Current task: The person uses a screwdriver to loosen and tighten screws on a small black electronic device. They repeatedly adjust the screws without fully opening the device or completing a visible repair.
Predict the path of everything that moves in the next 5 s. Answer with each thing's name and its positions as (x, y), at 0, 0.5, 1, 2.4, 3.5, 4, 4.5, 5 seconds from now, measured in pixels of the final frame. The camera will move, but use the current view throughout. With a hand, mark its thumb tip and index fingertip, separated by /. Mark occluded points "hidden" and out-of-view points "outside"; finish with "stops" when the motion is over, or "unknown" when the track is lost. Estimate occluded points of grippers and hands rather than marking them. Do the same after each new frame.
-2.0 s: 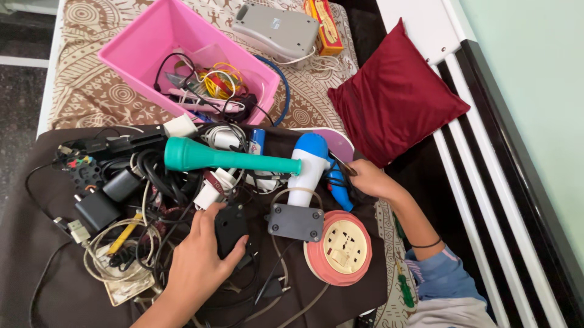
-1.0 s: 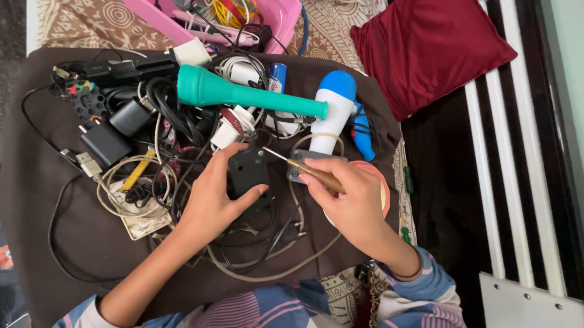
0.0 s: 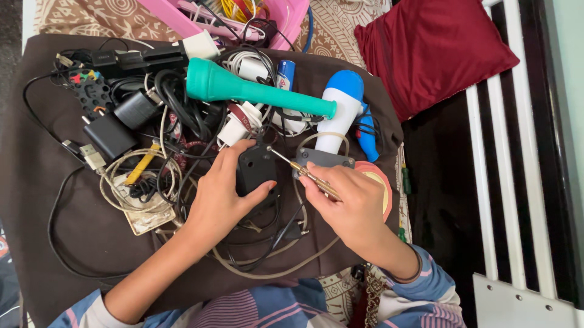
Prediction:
amber-handled screwdriver: (309, 175) (304, 158) (303, 160) (305, 156) (302, 155) (299, 150) (292, 150) (290, 152)
right hand: (305, 179)/(311, 165) (305, 155)/(311, 160) (305, 162)/(306, 161) (304, 160)/(303, 158) (299, 163)/(305, 152) (300, 152)/(299, 156) (311, 161)/(302, 139) (313, 155)/(304, 136)

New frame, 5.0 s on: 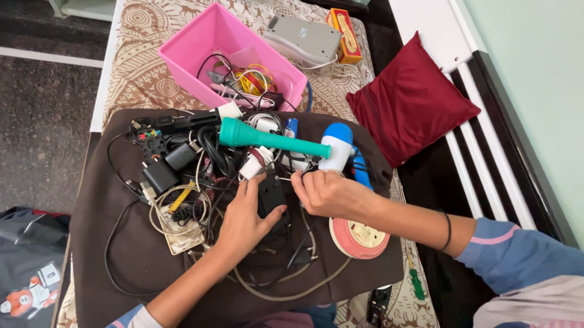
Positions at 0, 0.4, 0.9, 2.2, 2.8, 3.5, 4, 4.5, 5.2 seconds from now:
amber-handled screwdriver: (294, 180) (299, 186) (306, 186) (300, 191) (298, 187) (290, 185) (297, 182) stops
right hand: (312, 182)/(304, 167) (312, 198)/(298, 177) (302, 191)/(295, 180) (300, 192)/(294, 194) (301, 191)/(291, 184) (316, 185)/(295, 173) (297, 186)/(311, 187) (309, 187)/(305, 175) (298, 186)/(316, 190)

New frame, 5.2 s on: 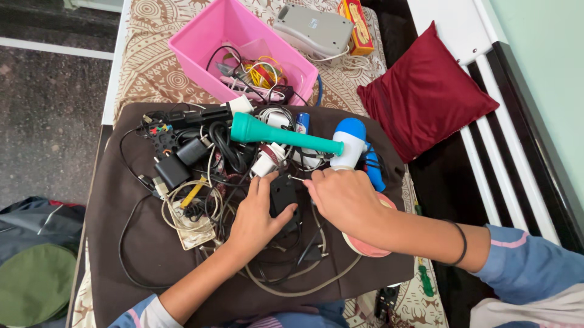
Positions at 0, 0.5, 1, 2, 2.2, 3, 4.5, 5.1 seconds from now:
amber-handled screwdriver: (308, 181) (310, 186) (334, 168) (326, 192) (334, 196) (328, 194) (319, 184) (316, 181)
right hand: (307, 185)/(325, 189) (325, 191)/(320, 178) (337, 179)/(335, 164) (339, 203)/(341, 191) (341, 202)/(344, 191) (337, 200)/(342, 191) (331, 191)/(333, 176) (318, 181)/(320, 183)

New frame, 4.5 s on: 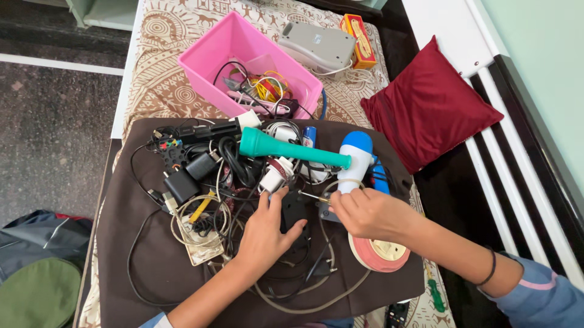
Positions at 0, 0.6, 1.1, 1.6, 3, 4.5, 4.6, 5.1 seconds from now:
right hand: (339, 208)/(341, 192) (325, 197)/(327, 199) (330, 211)/(325, 199) (326, 199)/(328, 195) (319, 203)/(332, 197) (333, 209)/(335, 199) (324, 208)/(339, 203) (322, 210)/(337, 198)

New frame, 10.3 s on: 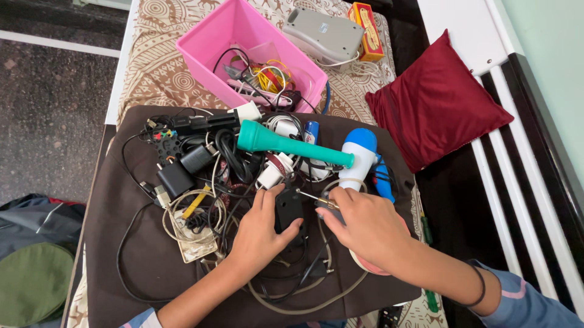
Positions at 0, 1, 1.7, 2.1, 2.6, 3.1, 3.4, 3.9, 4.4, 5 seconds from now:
amber-handled screwdriver: (328, 203) (317, 185) (296, 192) (288, 193) (400, 142) (384, 114) (384, 128) (396, 158) (433, 190) (319, 224)
small black electronic device: (289, 210) (289, 212) (287, 211) (284, 211) (273, 212) (280, 209) stops
left hand: (299, 222)/(279, 186) (297, 224)/(278, 186) (296, 224)/(278, 186) (295, 222)/(275, 187) (287, 223)/(263, 186) (292, 224)/(270, 186) (293, 222)/(272, 184) (292, 223)/(271, 188) (281, 210)/(276, 191) (290, 226)/(273, 187)
right hand: (326, 211)/(337, 203) (303, 198)/(309, 191) (299, 199)/(297, 187) (295, 203)/(294, 193) (394, 150)/(389, 145) (375, 118)/(375, 119) (386, 131)/(386, 126) (393, 163)/(390, 159) (418, 190)/(416, 185) (303, 220)/(307, 215)

